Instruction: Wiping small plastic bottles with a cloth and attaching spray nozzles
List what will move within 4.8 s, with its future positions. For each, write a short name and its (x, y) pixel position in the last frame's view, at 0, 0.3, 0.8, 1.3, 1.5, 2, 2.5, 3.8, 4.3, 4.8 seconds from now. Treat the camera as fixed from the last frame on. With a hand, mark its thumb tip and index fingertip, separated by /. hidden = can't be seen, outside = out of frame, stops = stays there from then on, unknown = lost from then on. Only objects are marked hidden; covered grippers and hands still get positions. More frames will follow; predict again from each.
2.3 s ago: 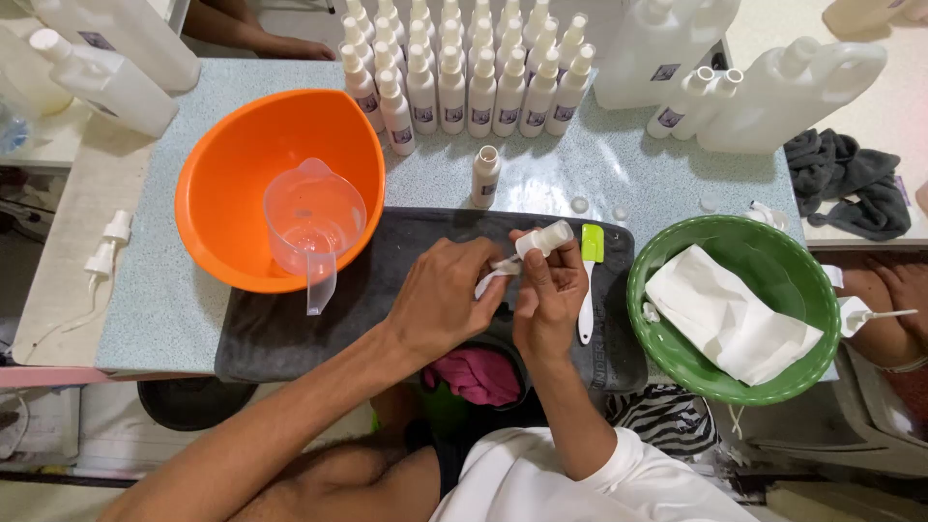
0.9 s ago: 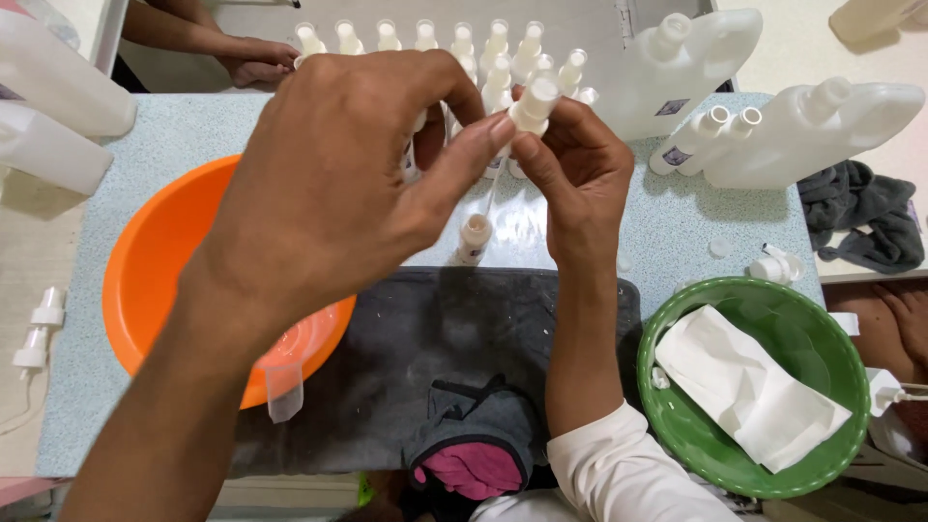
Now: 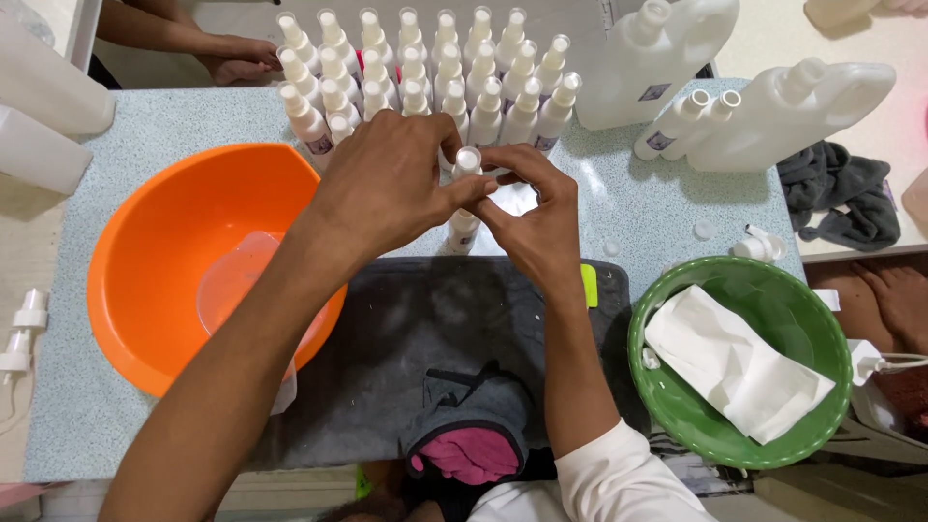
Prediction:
white spray nozzle: (467, 162) (456, 171) (458, 188) (471, 204) (473, 207) (475, 212) (467, 202) (472, 210) (472, 214) hidden
left hand: (491, 180)/(450, 165) (463, 183)/(451, 171) (455, 195)/(455, 186) (448, 218)/(451, 200) (452, 219)/(453, 204) (446, 228)/(462, 203) (477, 218)/(476, 184) (455, 227)/(467, 201) (456, 227)/(464, 203) (461, 218)/(468, 204)
right hand: (465, 185)/(470, 159) (447, 235)/(480, 157) (448, 240)/(469, 192) (456, 226)/(470, 194) (460, 225)/(471, 195) (467, 221)/(477, 193) stops

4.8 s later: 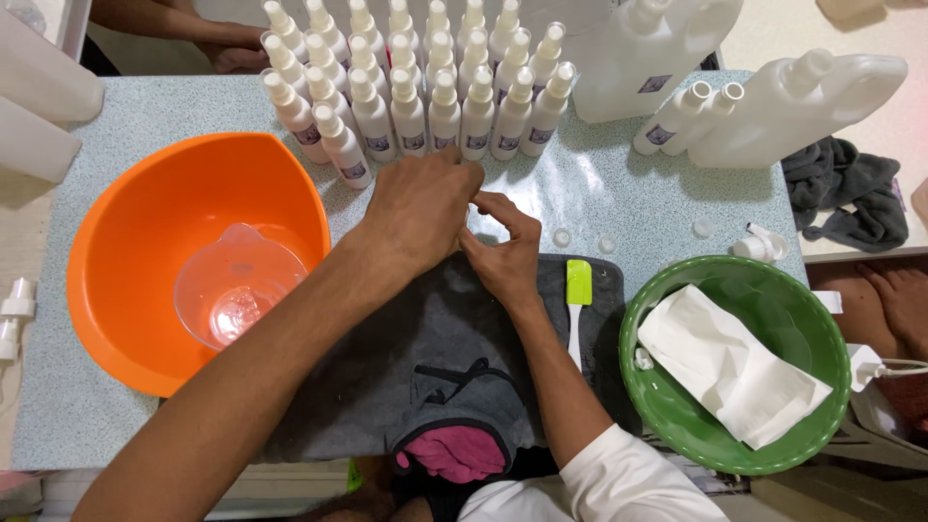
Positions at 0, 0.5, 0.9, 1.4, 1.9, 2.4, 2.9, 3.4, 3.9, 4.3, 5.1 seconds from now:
small white plastic bottle: hidden hidden hidden hidden hidden (445, 279) (457, 366) hidden hidden hidden (473, 353)
white spray nozzle: hidden hidden hidden hidden hidden (449, 222) (453, 296) (469, 300) (434, 322) (451, 346) (471, 280)
left hand: (450, 214)/(457, 198) (463, 204)/(460, 199) (468, 212)/(471, 193) (459, 214)/(456, 193) (462, 210)/(456, 184) (475, 236)/(422, 229) (472, 347)/(431, 352) (501, 365)/(424, 367) (471, 395)/(384, 396) (475, 394)/(408, 410) (412, 287)/(418, 284)
right hand: (458, 218)/(461, 191) (452, 219)/(459, 196) (449, 219)/(458, 199) (446, 222)/(458, 191) (455, 223)/(453, 206) (447, 256)/(452, 247) (452, 328)/(446, 294) (469, 331)/(468, 315) (433, 337)/(444, 326) (431, 356)/(442, 348) (446, 351)/(430, 335)

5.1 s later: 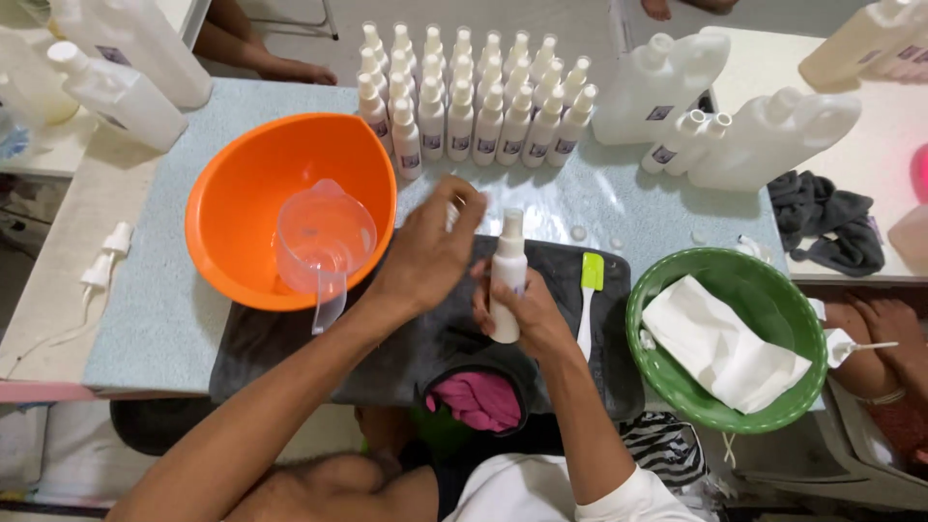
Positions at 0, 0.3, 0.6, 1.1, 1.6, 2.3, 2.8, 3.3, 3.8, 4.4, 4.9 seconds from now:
small white plastic bottle: (508, 290) (489, 263) (500, 280) (497, 304) (488, 308) (490, 299) (493, 284) (490, 303) (495, 301) (488, 294) (485, 306)
white spray nozzle: (512, 229) (493, 214) (491, 215) (478, 227) (471, 224) (460, 220) (466, 220) (473, 212) (475, 220) (476, 229) (476, 264)
small crumpled white cloth: (452, 215) hidden hidden hidden hidden hidden hidden hidden hidden (452, 241) hidden
left hand: (478, 204)/(477, 213) (517, 284)/(554, 252) (558, 313)/(557, 233) (551, 331)/(539, 246) (534, 300)/(516, 231) (555, 322)/(537, 236) (548, 321)/(531, 260) (519, 263)/(522, 220) (511, 243)/(528, 217) (499, 235)/(471, 246) (510, 268)/(460, 294)
right hand: (487, 283)/(472, 276) (518, 259)/(469, 242) (544, 250)/(509, 216) (567, 257)/(482, 250) (550, 264)/(478, 234) (562, 254)/(489, 237) (569, 259)/(497, 243) (564, 261)/(502, 233) (540, 259)/(487, 237) (504, 281)/(479, 253) (449, 321)/(460, 343)

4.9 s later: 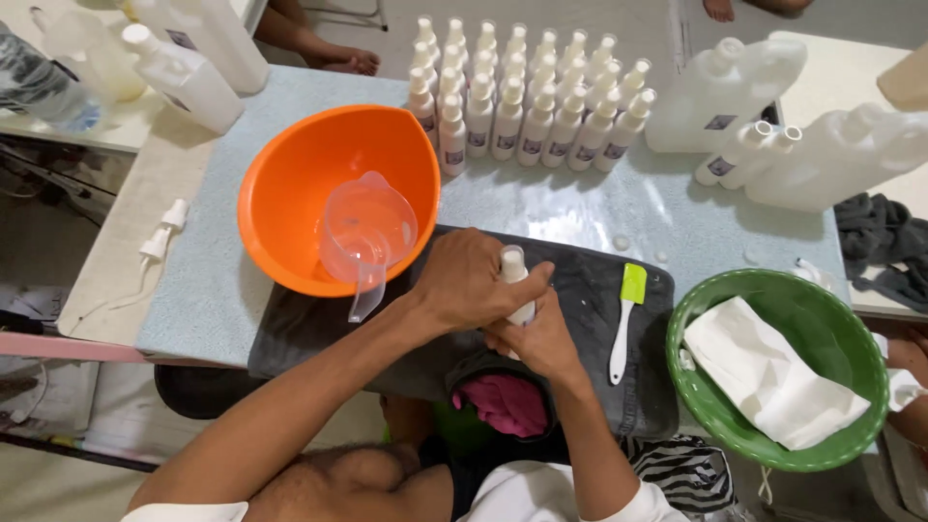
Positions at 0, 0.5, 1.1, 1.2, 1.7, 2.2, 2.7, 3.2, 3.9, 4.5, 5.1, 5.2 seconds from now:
small white plastic bottle: (519, 307) (540, 299) (547, 311) (570, 272) (584, 308) (583, 281) (544, 310) (577, 289) (553, 278) (550, 285) (555, 291) (544, 302)
white spray nozzle: (513, 264) (550, 216) (579, 224) (584, 226) (606, 237) (587, 225) (583, 228) (578, 231) (562, 219) (563, 223) (595, 236) (582, 238)
left hand: (550, 271)/(495, 294) (559, 274)/(577, 253) (609, 344)/(601, 225) (619, 404)/(624, 293) (631, 372)/(637, 268) (633, 390)/(631, 275) (592, 311)/(592, 221) (613, 395)/(620, 273) (591, 381)/(609, 290) (556, 320)/(560, 224) (582, 308)/(573, 235) (564, 282)/(557, 247)
right hand: (481, 319)/(490, 343) (562, 251)/(515, 226) (590, 245)/(516, 219) (627, 246)/(553, 202) (626, 330)/(632, 241) (612, 243)/(553, 194) (585, 254)/(528, 208) (610, 257)/(550, 201) (575, 226)/(523, 203) (571, 237)/(530, 196) (610, 247)/(574, 196) (596, 254)/(553, 201)

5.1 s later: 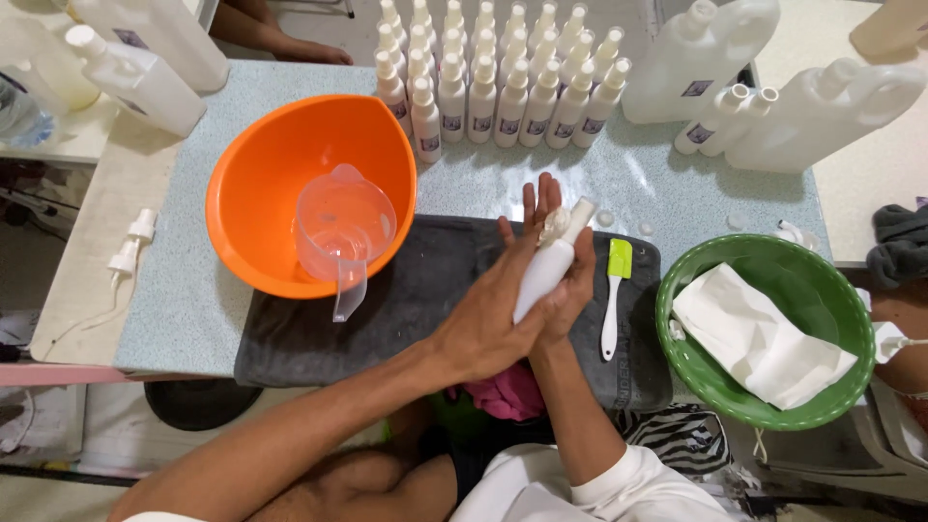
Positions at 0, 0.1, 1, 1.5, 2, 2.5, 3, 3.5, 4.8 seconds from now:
small white plastic bottle: (541, 280) (531, 292) (538, 257) (509, 297) (517, 295) (510, 301) (516, 270) (511, 292) (508, 280)
white spray nozzle: (577, 220) (565, 223) (564, 207) (526, 222) (502, 220) (489, 227) (513, 215) (498, 219) (499, 217)
small crumpled white cloth: (554, 226) (540, 235) (545, 296) (537, 259) (536, 257) (516, 245) (549, 307) (534, 262) (537, 296)
left hand: (569, 296)/(555, 221) (549, 270)/(540, 235) (533, 303)/(528, 301) (527, 263)/(528, 263) (533, 276)/(532, 266) (519, 257)/(513, 251) (545, 311)/(543, 314) (539, 270)/(521, 273) (535, 312)/(527, 311)
right hand: (594, 230)/(554, 181) (580, 239)/(533, 187) (573, 227)/(539, 198) (563, 247)/(524, 212) (533, 264)/(511, 239) (546, 247)/(498, 233) (578, 241)/(527, 219) (581, 241)/(510, 215) (569, 238)/(514, 223)

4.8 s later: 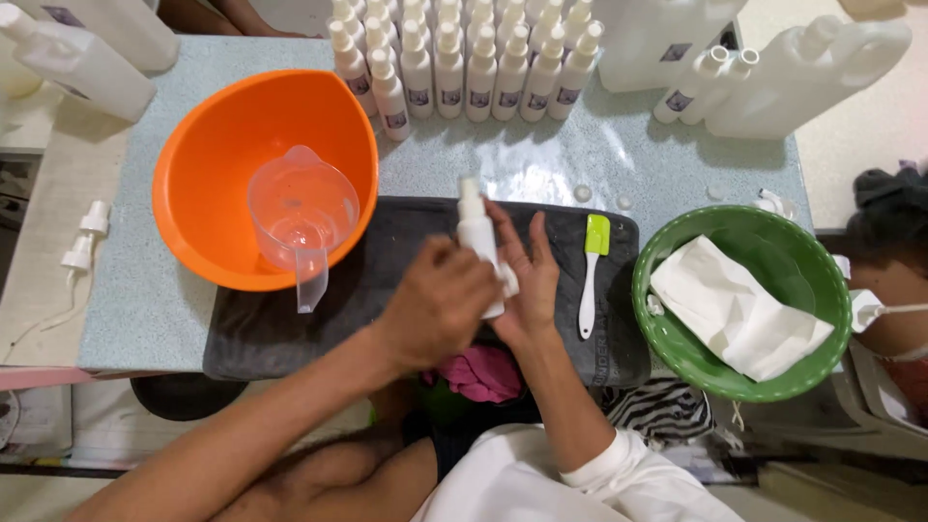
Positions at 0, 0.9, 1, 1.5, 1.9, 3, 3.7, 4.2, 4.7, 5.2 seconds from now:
small white plastic bottle: (481, 262) (490, 281) (482, 285) (464, 275) (463, 256) (465, 227) (471, 230) (475, 223) (477, 215) (501, 242)
white spray nozzle: (470, 197) (476, 208) (469, 212) (443, 206) (434, 198) (446, 164) (457, 164) (463, 154) (448, 158) (484, 182)
small crumpled white cloth: (506, 280) (466, 238) (459, 224) (447, 218) (452, 211) (394, 199) (361, 296) (443, 305) (480, 194) (429, 217)
left hand: (504, 297)/(497, 295) (480, 245)/(477, 227) (477, 231)/(456, 208) (465, 215)/(469, 210) (464, 211)/(460, 199) (390, 177)/(399, 178) (363, 301)/(380, 296) (442, 296)/(457, 288) (472, 176)/(468, 153) (413, 197)/(438, 187)
right hand: (542, 217)/(486, 202) (497, 246)/(488, 208) (495, 254)/(480, 222) (472, 252)/(473, 212) (445, 263)/(451, 260) (473, 193)/(434, 229) (486, 216)/(437, 205) (491, 215)/(454, 203) (479, 226)/(474, 192) (508, 235)/(504, 211)

